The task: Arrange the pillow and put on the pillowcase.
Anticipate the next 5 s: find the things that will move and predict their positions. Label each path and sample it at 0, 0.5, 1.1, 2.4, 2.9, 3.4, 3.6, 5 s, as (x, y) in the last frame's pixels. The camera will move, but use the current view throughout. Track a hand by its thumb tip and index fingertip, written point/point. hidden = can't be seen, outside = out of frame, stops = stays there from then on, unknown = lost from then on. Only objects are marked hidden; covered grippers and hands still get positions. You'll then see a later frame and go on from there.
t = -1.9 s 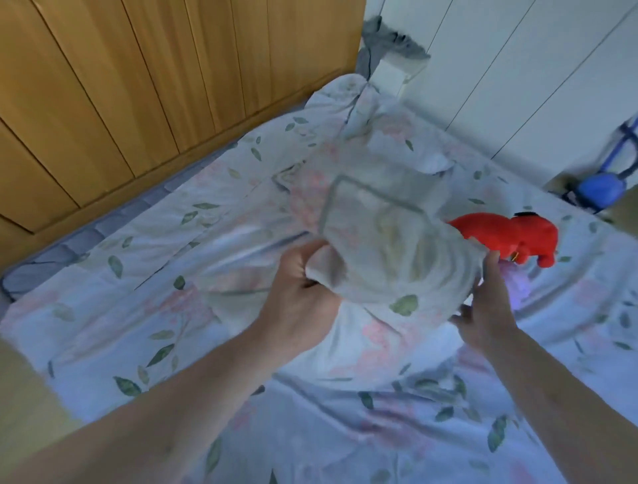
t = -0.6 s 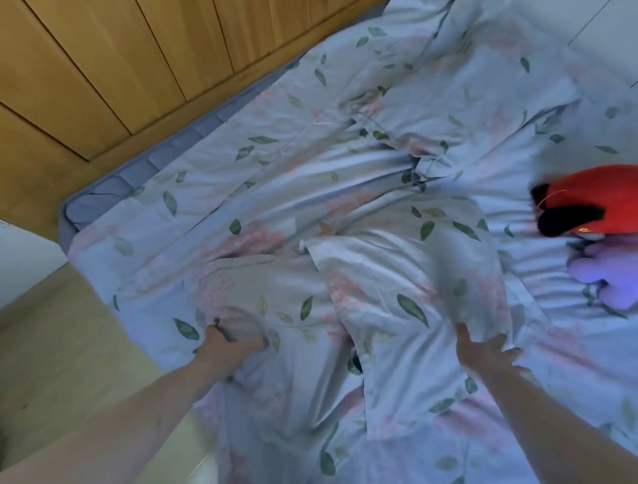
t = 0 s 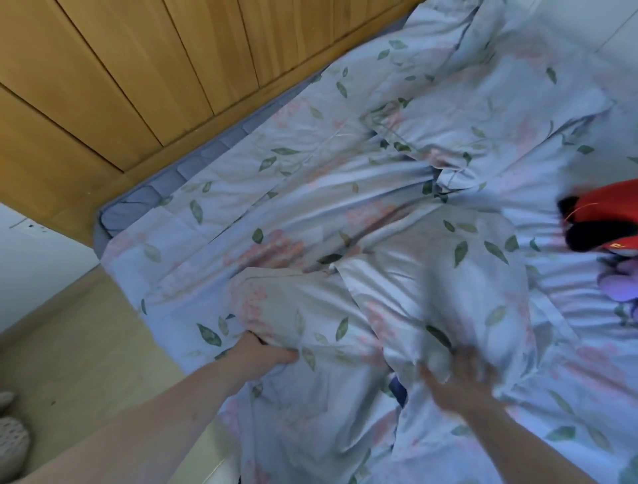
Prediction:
floral pillow: (389, 329) (388, 324) hidden (257, 151) (261, 171) (264, 154) (270, 147) (310, 148)
left hand: (304, 353)/(277, 333) (299, 360)/(282, 340) (417, 449)/outside (176, 175)/(171, 174) (180, 184)/(162, 192) (165, 171)/(155, 171) (231, 155)/(221, 152) (259, 179)/(240, 183)
right hand: (421, 359)/(462, 348) (368, 334)/(395, 309) outside/(576, 292) (342, 187)/(350, 172) (318, 200)/(327, 224) (315, 209)/(319, 219) (333, 190)/(346, 212) (341, 218)/(349, 222)

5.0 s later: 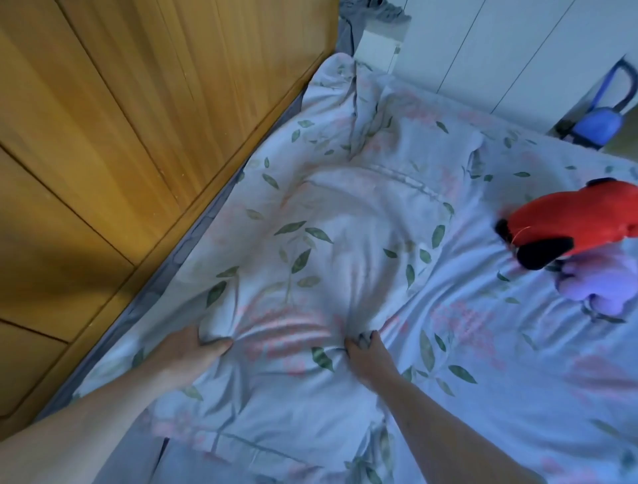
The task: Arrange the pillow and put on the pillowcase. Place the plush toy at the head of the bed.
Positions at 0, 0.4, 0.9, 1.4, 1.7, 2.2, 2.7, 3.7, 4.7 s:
floral pillow: (314, 304) (312, 321) (323, 319) (301, 304) (302, 313) (314, 321) (307, 297) (344, 315) (344, 315)
right hand: (346, 340)/(355, 340) (348, 370)/(365, 349) (342, 379)/(378, 328) (332, 353)/(341, 347) (317, 351)/(342, 344) (344, 372)/(363, 367) (330, 319)/(350, 324) outside unknown

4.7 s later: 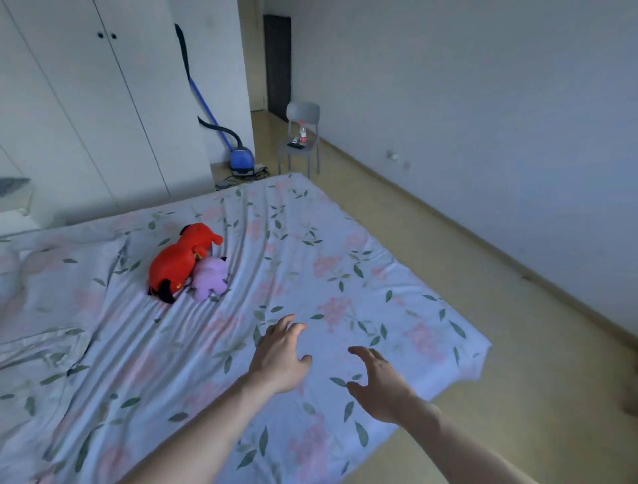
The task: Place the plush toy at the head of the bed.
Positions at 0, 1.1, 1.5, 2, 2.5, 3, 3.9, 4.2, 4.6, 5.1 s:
left hand: (311, 352)/(304, 324) (456, 210)/(442, 199) (462, 189)/(445, 181) (455, 199)/(436, 195) (403, 138)/(389, 134) (370, 113)/(358, 110) (294, 95)/(283, 93) (274, 94)/(263, 92) (246, 88)/(237, 89) (231, 95)/(224, 96)
right hand: (350, 378)/(349, 345) (489, 204)/(477, 190) (503, 174)/(488, 164) (483, 155)/(467, 146) (420, 116)/(407, 110) (378, 96)/(368, 92) (298, 84)/(287, 82) (270, 81)/(259, 79) (241, 75)/(232, 74) (211, 79)/(202, 79)

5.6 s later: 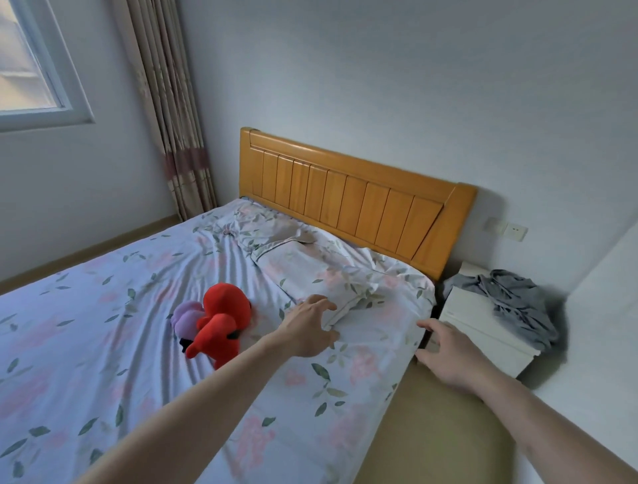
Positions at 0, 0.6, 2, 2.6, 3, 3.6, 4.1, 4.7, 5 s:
floral pillow: (309, 277) (309, 277) (309, 277) (309, 277) (309, 277) (309, 277) (309, 277) (309, 277) (331, 276)
floral bed sheet: (150, 349) (150, 349) (383, 331) (369, 312) (384, 295) (399, 303) (401, 310) (250, 276) (250, 276)
left hand: (339, 333)/(336, 306) (377, 269)/(367, 260) (373, 283)/(368, 288) (355, 259)/(354, 262) (365, 242)/(367, 245) (374, 251)/(376, 253) (376, 249)/(378, 254) (340, 266)/(325, 268) (347, 269)/(336, 272)
right hand: (415, 350)/(417, 323) (433, 261)/(426, 250) (390, 278)/(392, 278) (393, 261)/(398, 267) (404, 249)/(407, 255) (409, 259)/(415, 265) (413, 256)/(417, 262) (378, 256)/(379, 256) (358, 258)/(363, 261)

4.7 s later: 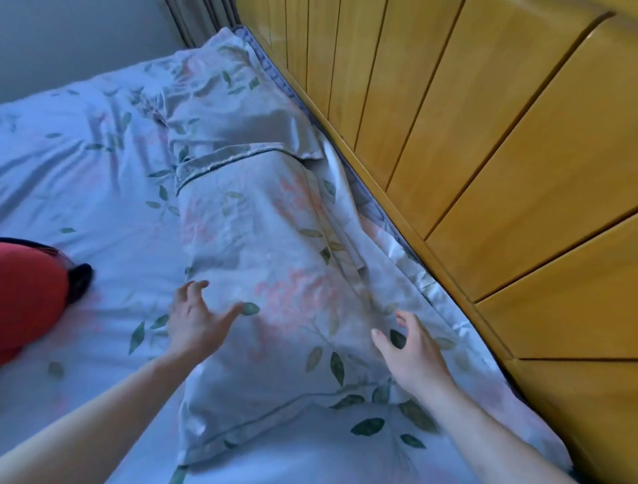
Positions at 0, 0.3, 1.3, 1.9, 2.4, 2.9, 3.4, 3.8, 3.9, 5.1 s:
floral pillow: (274, 294) (257, 287) (323, 281) (303, 207) (324, 231) stops
red plush dog: (30, 294) (30, 294) (30, 294) (30, 294) (30, 294) outside (14, 412) (120, 474) (118, 478) (531, 418)
left hand: (244, 305)/(206, 289) (249, 327)/(225, 317) (282, 341)/(259, 330) (247, 266)/(229, 222) (71, 373)/(54, 348) outside outside outside outside outside
right hand: (373, 327)/(393, 310) (302, 305)/(342, 297) (367, 291)/(400, 277) (342, 212)/(343, 208) (203, 343)/(214, 298) (66, 437)/(87, 386) outside/(35, 360) (33, 442)/(146, 405) (30, 464)/(148, 418) outside

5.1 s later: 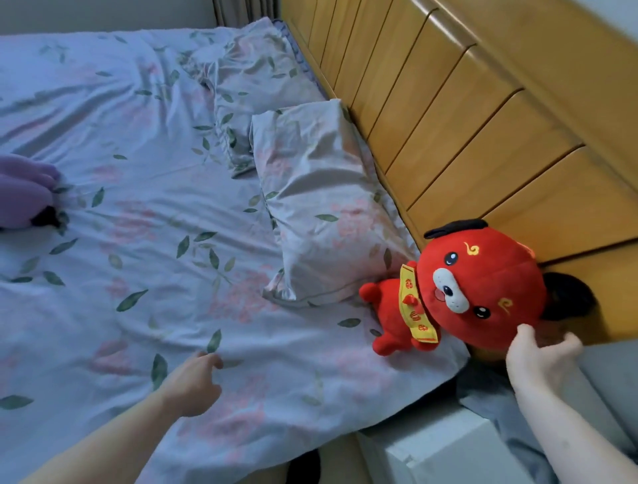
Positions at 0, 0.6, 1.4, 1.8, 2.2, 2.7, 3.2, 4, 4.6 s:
floral bed sheet: (125, 220) (125, 220) outside outside (90, 252) stops
left hand: (217, 382)/(225, 361) (119, 435)/(133, 406) outside outside outside unknown
right hand: (523, 326)/(565, 335) (259, 378)/(280, 342) outside/(128, 483) outside outside outside unknown

